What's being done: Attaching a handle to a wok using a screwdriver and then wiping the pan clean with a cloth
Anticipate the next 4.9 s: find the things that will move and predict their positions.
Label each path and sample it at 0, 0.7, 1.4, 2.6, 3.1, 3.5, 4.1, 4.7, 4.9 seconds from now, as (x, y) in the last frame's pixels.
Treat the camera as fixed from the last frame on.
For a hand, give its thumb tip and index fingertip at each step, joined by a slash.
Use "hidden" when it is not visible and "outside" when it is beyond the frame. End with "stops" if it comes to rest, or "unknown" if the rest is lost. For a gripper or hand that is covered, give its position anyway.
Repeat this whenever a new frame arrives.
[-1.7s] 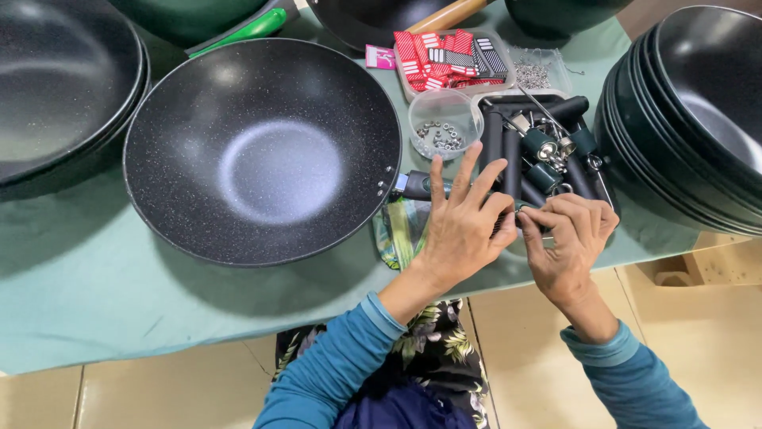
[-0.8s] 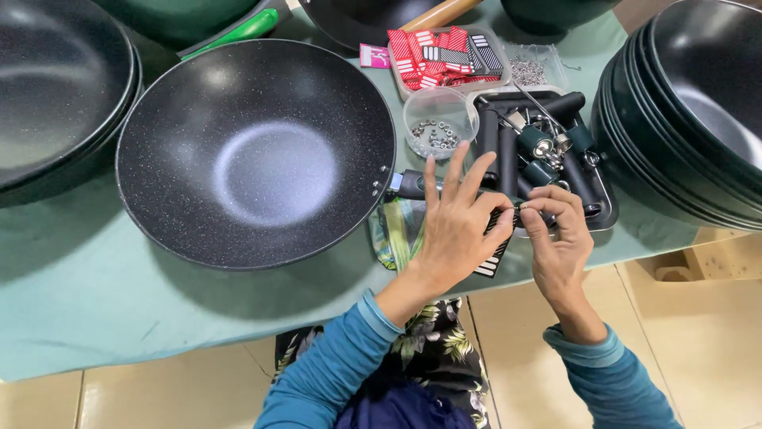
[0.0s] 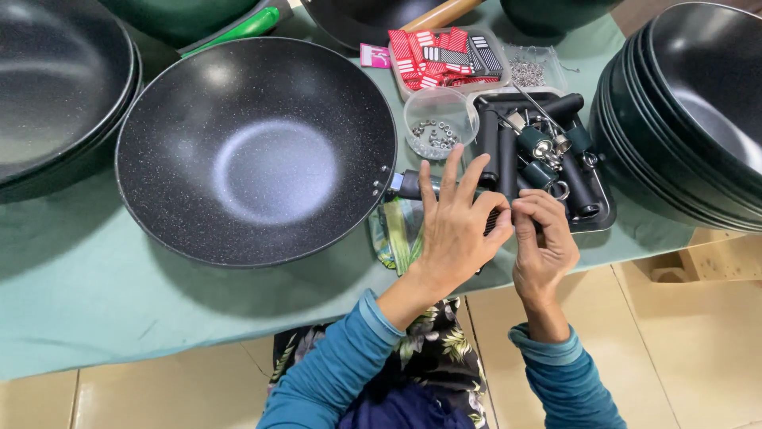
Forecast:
green patterned cloth: (396, 236) (396, 236) (396, 236) (396, 236) (396, 236) (410, 240) (427, 260) (463, 274) (510, 190)
black tag with white stripes: (491, 224) (490, 226) (489, 229) hidden (494, 239) stops
left hand: (504, 208)/(498, 209) (509, 206)/(501, 205) (509, 209)/(504, 203) (510, 206)/(502, 204) (479, 210)/(476, 205) (390, 239)/(398, 227) (410, 246)/(409, 223) (423, 253)/(419, 216) (394, 208)/(405, 194)
right hand: (517, 207)/(519, 205) (519, 206)/(538, 195) (519, 205)/(531, 200) (514, 209)/(518, 211) (538, 224)/(542, 224) (406, 248)/(437, 211) (449, 248)/(448, 213) (492, 277)/(487, 222) (517, 205)/(497, 172)

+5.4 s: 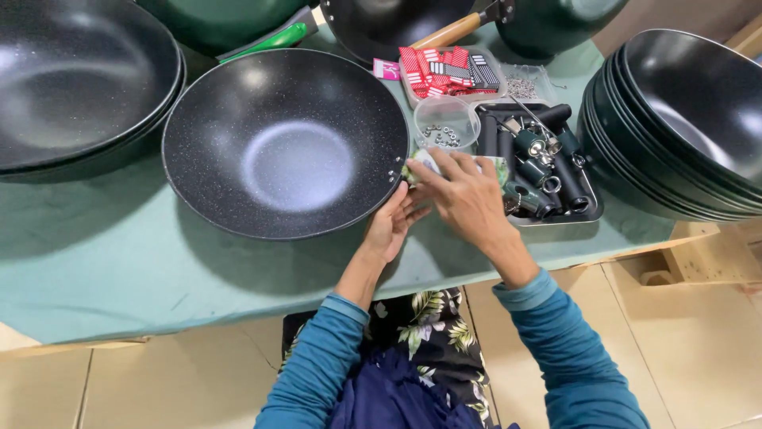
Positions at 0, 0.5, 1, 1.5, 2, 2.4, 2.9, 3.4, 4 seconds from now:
green patterned cloth: (452, 170) (428, 171) (463, 180) (473, 182) (430, 171) (460, 174) (457, 185) (417, 211) (352, 153)
left hand: (405, 185)/(423, 180) (412, 195)/(417, 183) (409, 203)/(417, 181) (408, 207)/(413, 184) (407, 211)/(410, 188) (408, 208)/(408, 188) (410, 207)/(413, 194) (392, 208)/(399, 214) (342, 247)/(353, 250)
right hand: (418, 186)/(410, 165) (419, 185)/(413, 157) (459, 203)/(447, 177) (475, 205)/(459, 187) (431, 195)/(411, 168) (462, 203)/(444, 172) (456, 213)/(439, 181) (418, 240)/(400, 212) (359, 169)/(339, 126)

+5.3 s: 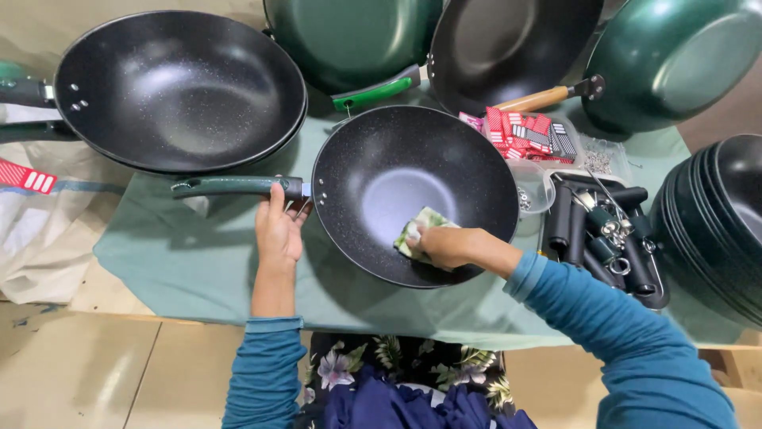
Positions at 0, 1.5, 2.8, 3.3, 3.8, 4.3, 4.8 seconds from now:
green patterned cloth: (424, 235) (331, 180) (458, 122) (435, 166) (415, 218) (344, 213) (431, 220)
left hand: (276, 182)/(281, 183) (281, 190)/(281, 178) (279, 194)/(277, 181) (281, 192)/(279, 179) (280, 191)/(278, 179) (280, 191)/(277, 179) (285, 199)/(284, 189)
right hand: (434, 254)/(408, 242) (329, 188)/(320, 156) (450, 149)/(447, 149) (436, 178)/(418, 168) (415, 218)/(389, 219) (344, 219)/(329, 185) (434, 228)/(416, 214)

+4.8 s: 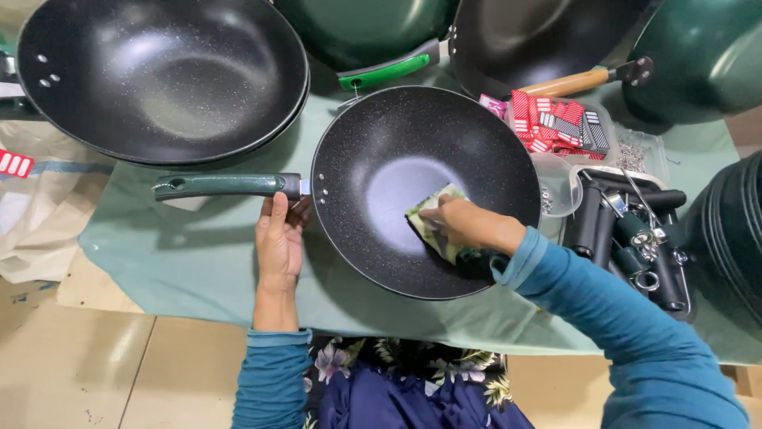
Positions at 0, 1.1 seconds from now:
green patterned cloth: (441, 222) (469, 262)
left hand: (280, 195)/(280, 183) (474, 275)/(474, 263)
right hand: (443, 231)/(424, 214) (549, 236)/(566, 211)

